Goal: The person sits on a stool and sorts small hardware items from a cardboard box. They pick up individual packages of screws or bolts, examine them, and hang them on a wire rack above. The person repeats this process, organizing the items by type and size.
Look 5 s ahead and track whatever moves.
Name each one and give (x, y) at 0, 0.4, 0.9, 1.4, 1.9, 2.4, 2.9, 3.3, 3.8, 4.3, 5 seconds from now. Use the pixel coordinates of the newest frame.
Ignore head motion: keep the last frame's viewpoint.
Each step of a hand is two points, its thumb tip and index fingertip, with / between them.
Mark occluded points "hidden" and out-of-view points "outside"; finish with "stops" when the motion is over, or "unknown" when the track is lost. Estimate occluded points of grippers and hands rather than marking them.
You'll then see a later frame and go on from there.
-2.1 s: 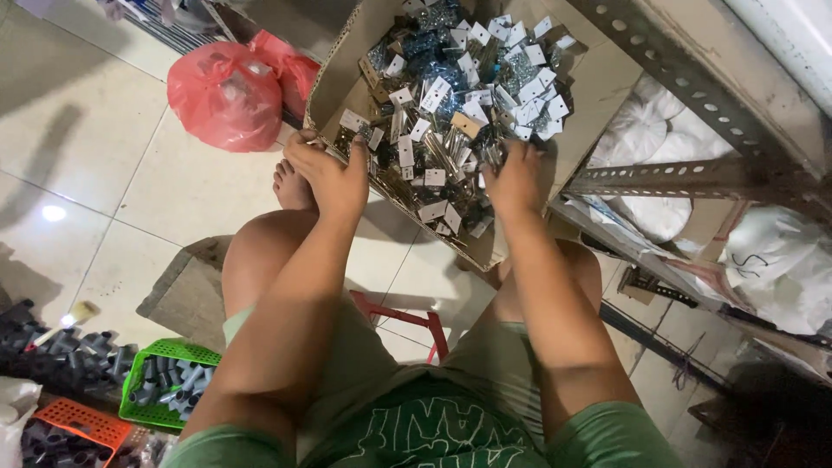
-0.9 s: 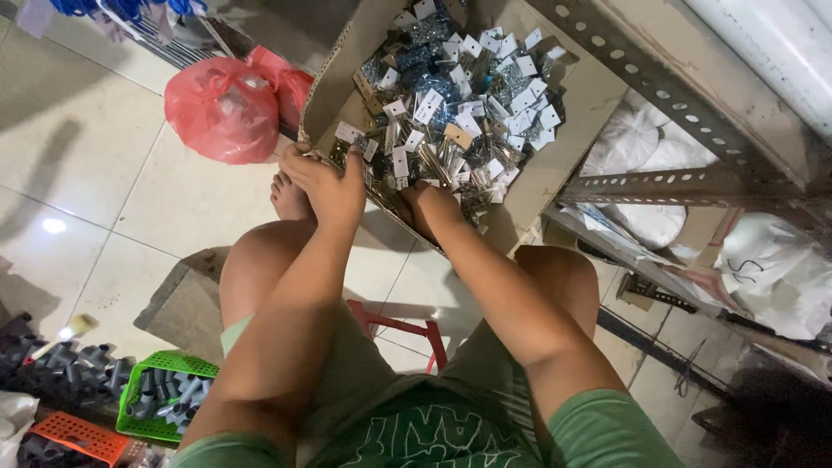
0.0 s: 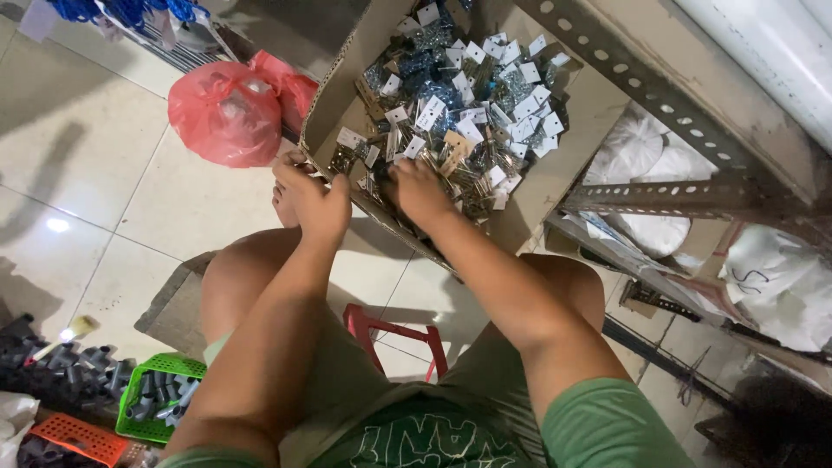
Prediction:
short bolt packet with white label: hidden hidden (429, 157) (436, 159) (436, 170) (454, 174) (479, 221) (539, 324) outside outside outside
small hardware packet with white label: hidden hidden hidden (427, 187) (418, 193) (394, 181) (394, 185) (468, 323) outside outside outside
left hand: (336, 186)/(298, 159) (342, 186)/(306, 163) (345, 185)/(308, 163) (420, 185)/(411, 163) (422, 192)/(423, 175) (395, 173)/(403, 162) (379, 189)/(385, 168) (479, 307)/(454, 313) outside outside/(592, 451) outside
right hand: (387, 187)/(391, 175) (403, 176)/(403, 170) (442, 167)/(448, 155) (441, 174)/(444, 167) (433, 184)/(439, 175) (456, 184)/(460, 181) (483, 239)/(489, 219) (542, 336)/(548, 319) (591, 463)/(602, 448) (658, 432)/(653, 422) outside/(719, 462)

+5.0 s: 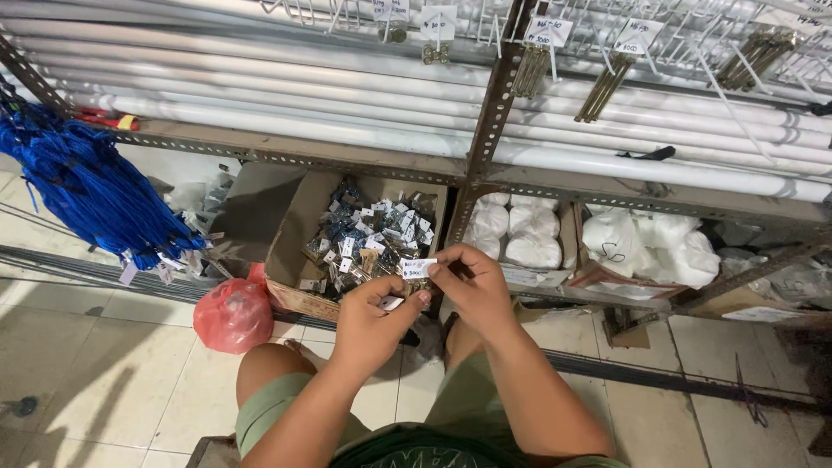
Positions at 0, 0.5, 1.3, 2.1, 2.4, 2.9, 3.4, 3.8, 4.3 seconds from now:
short bolt packet with white label: (416, 277) (435, 261) (493, 97) (491, 65) (489, 57) (490, 46) stops
small hardware packet with white label: (390, 303) (401, 293) (448, 126) hidden hidden (448, 124) (384, 285) (370, 296) (376, 302)
left hand: (423, 293)/(409, 302) (433, 278)/(426, 276) (479, 96)/(483, 101) (475, 58)/(481, 65) (480, 47)/(479, 58) (472, 102)/(460, 98) (383, 280)/(381, 276) (365, 301)/(364, 293) (367, 303)/(370, 300)
right hand: (431, 266)/(435, 263) (448, 249)/(448, 244) (504, 88)/(503, 95) (499, 55)/(498, 64) (499, 60)/(495, 67) (469, 133)/(471, 125) (391, 292)/(395, 283) (377, 293)/(379, 293) (371, 299)/(365, 295)

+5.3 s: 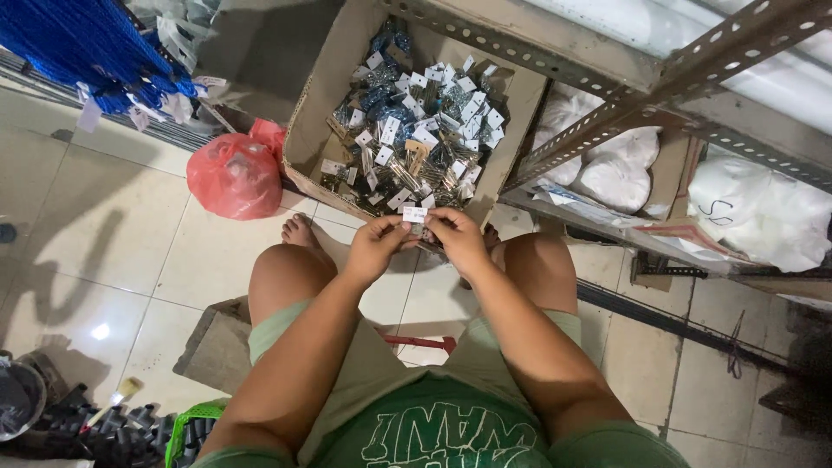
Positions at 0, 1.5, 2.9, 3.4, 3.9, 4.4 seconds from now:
small hardware packet with white label: (416, 222) (440, 195) outside outside outside hidden
left hand: (410, 224)/(413, 220) (441, 194)/(436, 193) outside outside outside (363, 181)/(368, 187)
right hand: (427, 219)/(426, 215) (450, 198)/(450, 190) outside outside outside (434, 195)/(433, 181)

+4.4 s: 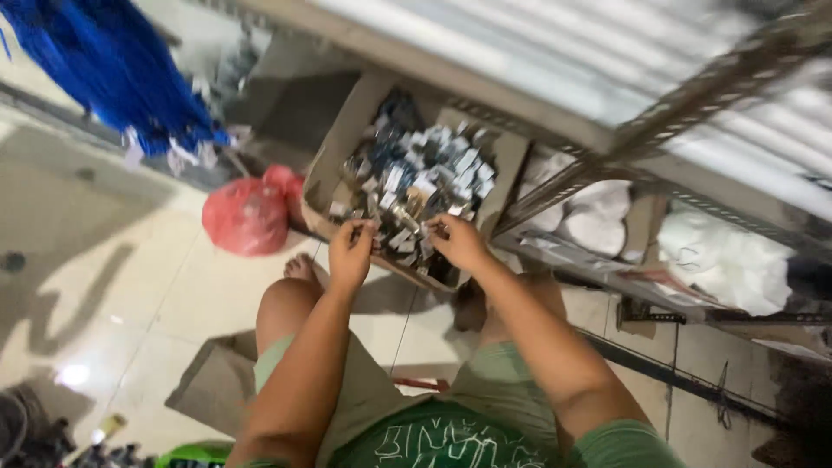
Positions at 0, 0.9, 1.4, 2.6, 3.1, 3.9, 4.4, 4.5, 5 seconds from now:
long bolt packet with white label: hidden hidden hidden (358, 196) (333, 189) (332, 188) (320, 185) (312, 186) (377, 229)
left hand: (370, 221)/(374, 227) (301, 202)/(295, 204) (303, 203)/(299, 203) (353, 195)/(340, 192) (334, 196)/(322, 200) (335, 194)/(324, 197) (329, 193)/(314, 191) (321, 191)/(309, 185) (389, 239)/(390, 212)
right hand: (431, 236)/(430, 224) (369, 238)/(364, 220) (371, 224)/(371, 223) (370, 211)/(362, 206) (385, 243)/(381, 240) (373, 232)/(368, 204) (374, 237)/(374, 230) (382, 235)/(379, 229) (428, 240)/(426, 234)

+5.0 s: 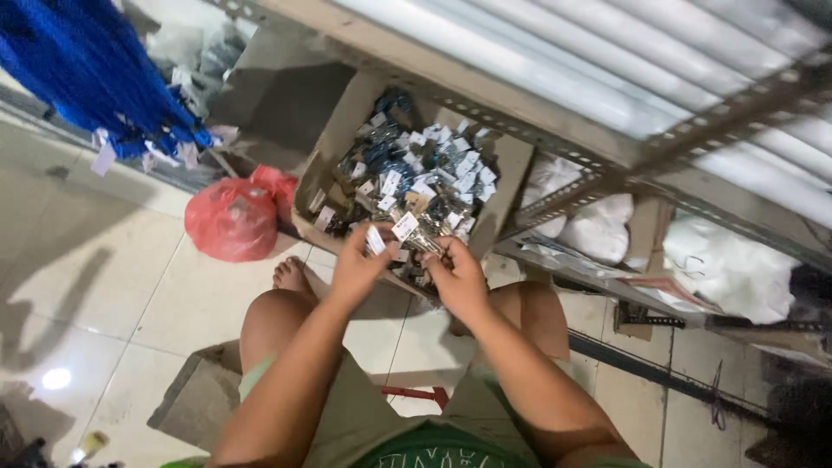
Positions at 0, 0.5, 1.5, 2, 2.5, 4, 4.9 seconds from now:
long bolt packet with white label: (415, 234) (514, 340) (632, 422) (659, 394) (681, 411) outside outside
long bolt packet with white label: (376, 243) (458, 323) (524, 374) (544, 372) (569, 401) outside outside
left hand: (388, 253)/(389, 225) (496, 343)/(481, 318) (579, 386)/(555, 359) (588, 395)/(569, 364) (617, 425)/(595, 392) outside outside
right hand: (430, 254)/(427, 247) (538, 321)/(534, 300) (623, 376)/(624, 374) (649, 340)/(657, 368) (681, 352)/(665, 372) outside outside

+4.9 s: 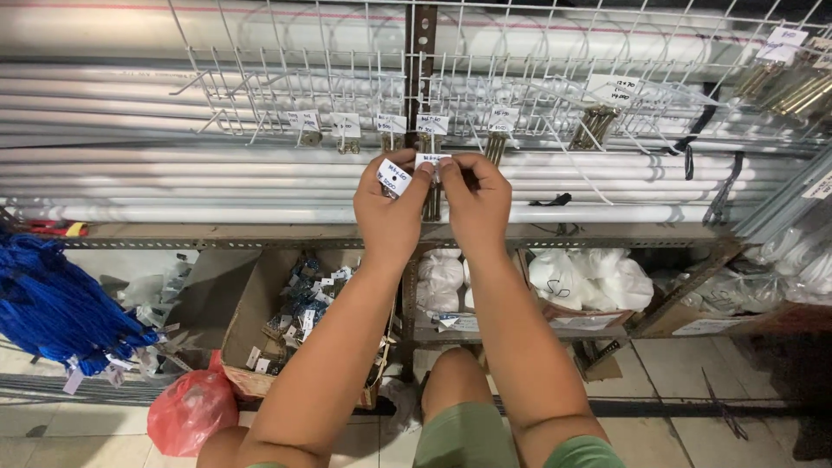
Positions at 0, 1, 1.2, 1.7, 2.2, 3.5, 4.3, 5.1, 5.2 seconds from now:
long bolt packet with white label: (433, 178) (432, 135) (431, 136) hidden hidden (432, 131) (432, 131) hidden hidden
long bolt packet with white label: (393, 181) (414, 171) (414, 177) (375, 323) (352, 369) (436, 186) (430, 180) (435, 155) hidden
left hand: (422, 165)/(407, 155) (431, 169)/(417, 132) (434, 171)/(417, 134) (365, 320)/(374, 306) (366, 386)/(361, 376) (427, 173)/(429, 180) (414, 163)/(424, 170) (416, 207)/(409, 202) (389, 268)/(376, 258)
right hand: (450, 160)/(444, 164) (440, 128)/(443, 140) (441, 132)/(448, 147) (390, 307)/(389, 305) (359, 343)/(352, 339) (451, 172)/(454, 168) (444, 159)/(447, 155) (450, 185)/(463, 178) (427, 240)/(442, 235)

